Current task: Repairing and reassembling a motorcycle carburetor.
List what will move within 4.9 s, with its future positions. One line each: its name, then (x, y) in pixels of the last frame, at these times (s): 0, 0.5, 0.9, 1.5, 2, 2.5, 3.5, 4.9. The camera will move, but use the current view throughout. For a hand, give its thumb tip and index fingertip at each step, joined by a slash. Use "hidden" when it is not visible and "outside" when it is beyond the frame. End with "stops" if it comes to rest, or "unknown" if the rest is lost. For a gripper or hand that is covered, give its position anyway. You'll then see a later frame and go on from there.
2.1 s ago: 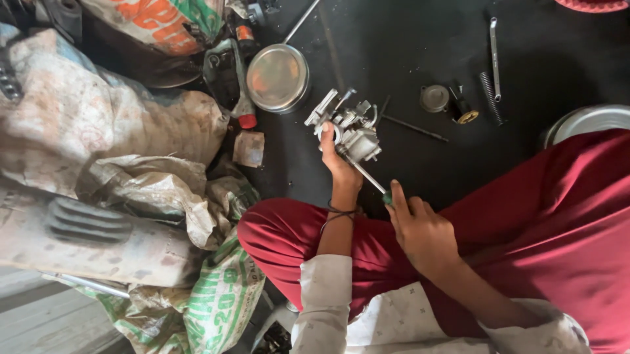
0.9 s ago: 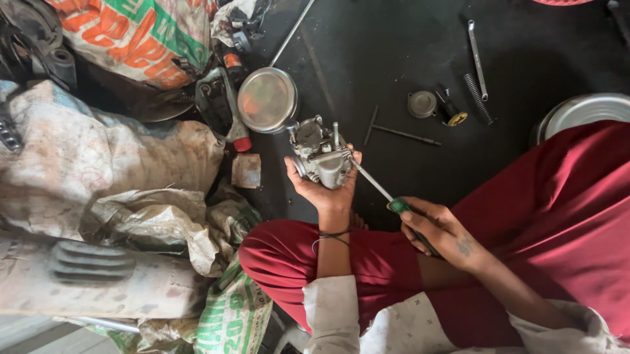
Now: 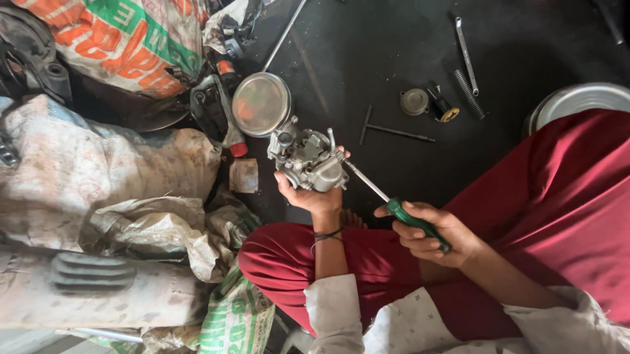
green-handled screwdriver: (394, 206) (391, 203) (395, 196) (388, 194) (390, 191) (391, 188) (385, 155) (386, 156)
left hand: (276, 175)/(296, 138) (294, 172)/(300, 140) (284, 164)/(299, 137) (283, 160)/(296, 143) (279, 160)/(295, 142) (283, 158)/(301, 142) (278, 154)/(290, 140) (274, 169)/(283, 143)
right hand: (408, 203)/(380, 215) (401, 210)/(390, 197) (396, 210)/(395, 173) (399, 214)/(395, 189) (407, 202)/(400, 196) (390, 193)/(408, 167) (383, 164)/(388, 149) (393, 167)/(382, 149)

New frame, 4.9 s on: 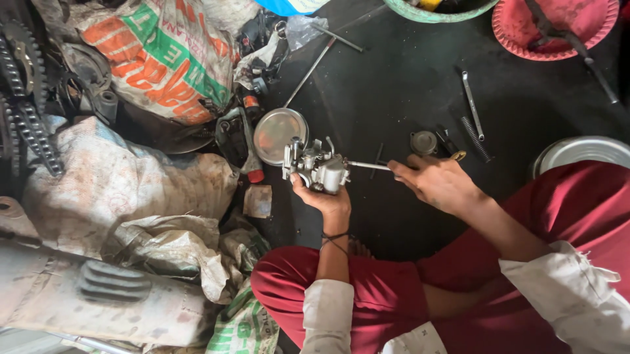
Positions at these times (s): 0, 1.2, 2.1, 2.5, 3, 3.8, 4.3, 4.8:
silver metal carburetor: (317, 165) (311, 166) (308, 167) (304, 168) (306, 168) (305, 170) (305, 169) (309, 164)
green-handled screwdriver: (395, 169) (393, 173) (393, 167) (388, 170) (389, 172) (390, 172) (404, 170) (378, 198)
left hand: (292, 177)/(302, 155) (284, 178)/(294, 154) (279, 178)/(289, 153) (276, 180)/(286, 154) (279, 180)/(288, 154) (278, 183)/(286, 157) (277, 180)/(285, 155) (284, 178)/(296, 154)
right hand: (402, 180)/(392, 163) (402, 181)/(417, 174) (411, 178)/(397, 158) (414, 180)/(398, 166) (415, 175)/(404, 183) (408, 185)/(407, 168) (416, 190)/(411, 168) (386, 212)/(383, 197)

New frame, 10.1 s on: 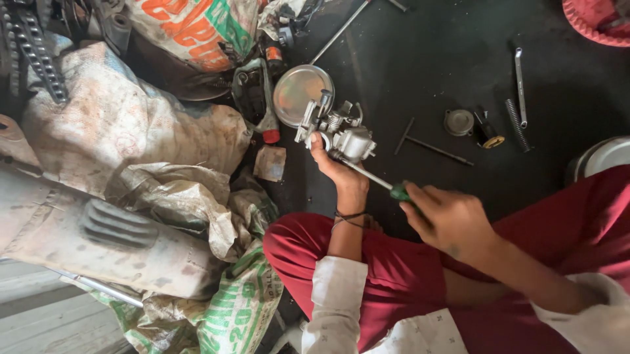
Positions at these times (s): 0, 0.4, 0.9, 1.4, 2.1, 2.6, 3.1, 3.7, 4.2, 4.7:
left hand: (311, 138)/(321, 122) (314, 137)/(327, 123) (309, 138)/(320, 123) (313, 137)/(324, 124) (316, 135)/(331, 124) (315, 135)/(329, 126) (313, 137)/(328, 124) (318, 136)/(333, 125) (323, 138)/(334, 127) (323, 137)/(339, 127)
right hand: (405, 207)/(408, 184) (418, 201)/(412, 192) (440, 176)/(409, 175) (418, 216)/(397, 187) (407, 211)/(400, 180) (452, 170)/(410, 181) (417, 211)/(406, 186) (425, 192)/(402, 199) (412, 213)/(411, 173) (429, 201)/(404, 209)

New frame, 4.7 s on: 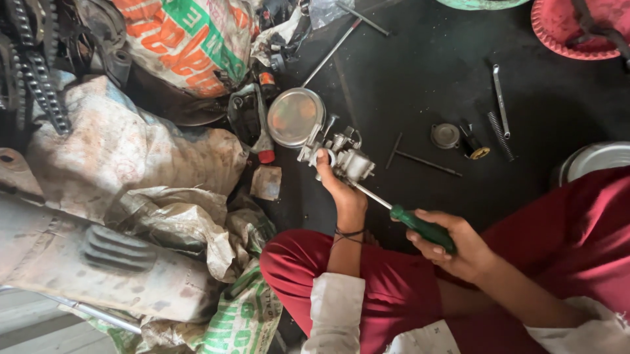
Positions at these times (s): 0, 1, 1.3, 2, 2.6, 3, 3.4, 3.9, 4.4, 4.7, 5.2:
green-handled screwdriver: (397, 211) (398, 209) (397, 208) (401, 203) (399, 194) (397, 200) (394, 202) (400, 203) stops
right hand: (422, 212)/(398, 221) (416, 218)/(402, 209) (407, 228)/(402, 199) (420, 221)/(407, 199) (443, 189)/(427, 206) (423, 234)/(398, 208) (438, 202)/(409, 197) (418, 225)/(406, 202) (418, 222)/(416, 201) stops

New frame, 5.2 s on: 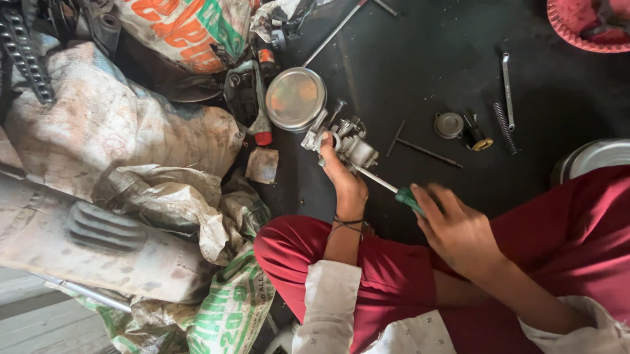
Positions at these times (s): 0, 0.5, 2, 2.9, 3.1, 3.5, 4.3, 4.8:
silver metal carburetor: (341, 142) (344, 141) (376, 132) (381, 149) stops
green-handled screwdriver: (403, 195) (410, 193) (491, 143) stops
left hand: (325, 137)/(333, 131) (328, 138)/(333, 131) (395, 147)/(361, 126) (346, 144)/(378, 125) (345, 145)/(371, 128) (350, 152)/(374, 136) (357, 153)/(378, 135) (351, 153)/(377, 135)
right hand: (419, 217)/(415, 188) (423, 212)/(419, 195) (401, 173)/(406, 164) (426, 164)/(414, 165) (422, 165)/(415, 170) (422, 167)/(420, 170) stops

